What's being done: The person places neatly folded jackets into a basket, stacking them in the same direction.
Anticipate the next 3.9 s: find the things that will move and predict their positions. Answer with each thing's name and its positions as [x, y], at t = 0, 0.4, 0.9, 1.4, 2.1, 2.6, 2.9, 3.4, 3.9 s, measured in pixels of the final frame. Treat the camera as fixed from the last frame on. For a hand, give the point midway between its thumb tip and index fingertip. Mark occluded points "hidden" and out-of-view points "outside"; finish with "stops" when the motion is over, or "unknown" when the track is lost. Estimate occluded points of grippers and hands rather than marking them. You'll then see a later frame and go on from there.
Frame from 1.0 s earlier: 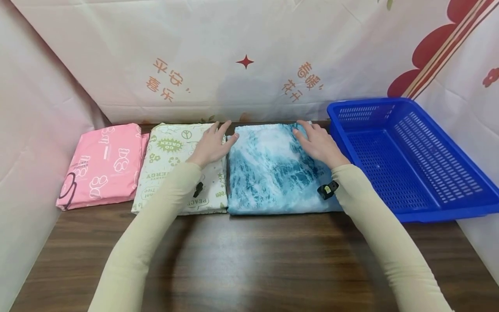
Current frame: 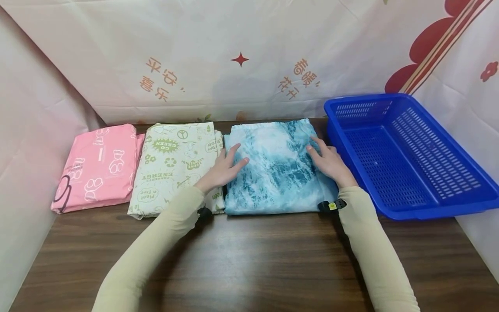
blue and white patterned folded jacket: [278, 166] [277, 167] [276, 166] [275, 167] [277, 157] [284, 147] [291, 143] [310, 139] [331, 139]
left hand: [252, 151] [249, 156] [242, 157] [241, 156] [241, 145] [245, 134] [249, 128] [263, 123] [281, 121]
right hand: [318, 141] [318, 147] [320, 146] [319, 146] [323, 133] [338, 122] [346, 118] [365, 112] [384, 109]

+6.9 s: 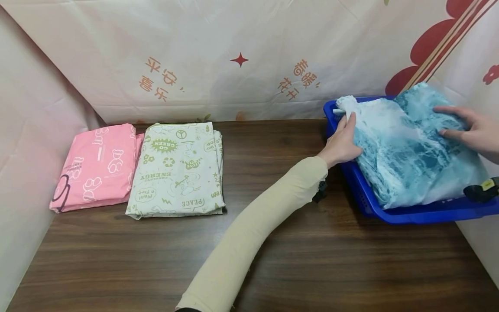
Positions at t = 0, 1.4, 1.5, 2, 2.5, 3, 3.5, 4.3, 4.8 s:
blue and white patterned folded jacket: [413, 147] [396, 161] stops
left hand: [366, 130] [372, 141] [372, 138] [358, 136] [322, 133] [292, 124] [269, 120] [257, 122] [248, 127]

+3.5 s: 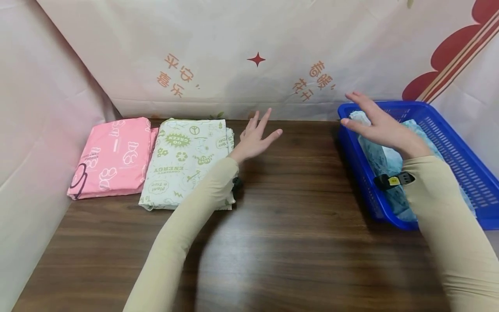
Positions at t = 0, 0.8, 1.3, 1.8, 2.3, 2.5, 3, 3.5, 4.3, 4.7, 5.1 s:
white folded jacket with green print: [189, 163] [189, 163] [189, 163] [189, 163] [189, 163] [189, 163] [189, 163] [189, 163] [201, 167] [207, 170] [211, 169]
left hand: [283, 119] [271, 122] [262, 126] [246, 133] unknown
right hand: [353, 106] [319, 120] [302, 124] [285, 137] [269, 147] [263, 149] [246, 154] [233, 156] [239, 158] [243, 155] [247, 153]

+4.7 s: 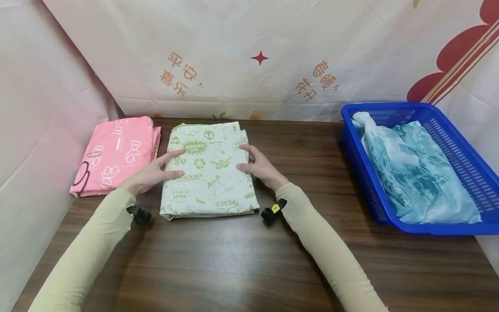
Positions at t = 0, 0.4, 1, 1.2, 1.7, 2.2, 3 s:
white folded jacket with green print: [209, 169] [213, 168] [231, 164] [237, 161] [253, 153] [268, 147] [313, 136]
left hand: [192, 161] [196, 161] [210, 156] [215, 153] [230, 144] [242, 134] [277, 124]
right hand: [246, 155] [250, 153] [269, 148] [276, 146] [292, 138] [309, 132] [350, 122]

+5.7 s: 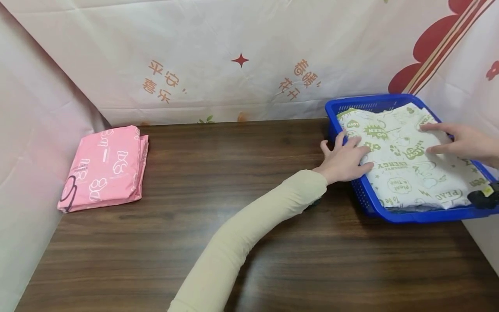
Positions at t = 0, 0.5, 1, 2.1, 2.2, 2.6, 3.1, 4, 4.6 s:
left hand: [379, 154] [374, 154] [312, 146] [238, 149] [234, 150] [213, 154] [176, 151] [98, 151] [86, 165]
right hand: [432, 136] [433, 128] [409, 122] [316, 124] [309, 127] [287, 142] [267, 157] [239, 169] [237, 175]

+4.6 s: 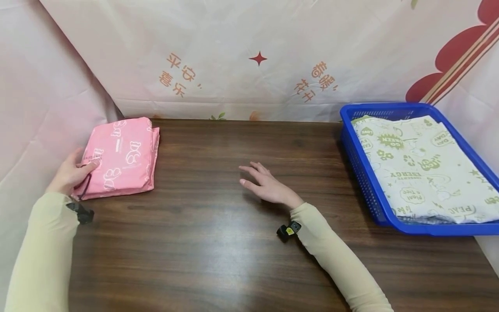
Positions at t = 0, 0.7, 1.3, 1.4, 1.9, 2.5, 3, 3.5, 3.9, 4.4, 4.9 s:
pink folded jacket: [119, 157] [135, 162] [155, 166] [155, 166] [155, 167] [163, 166] [185, 162] [211, 160] [227, 160] [247, 161] [270, 155]
left hand: [99, 154] [116, 160] [140, 160] [141, 160] [142, 161] [148, 159] [169, 151] [193, 150] [209, 151] [227, 151] [249, 145]
right hand: [248, 174] [247, 173] [218, 167] [212, 165] [198, 155] [198, 152] [215, 149] [238, 148] [254, 149] [274, 150] [297, 144]

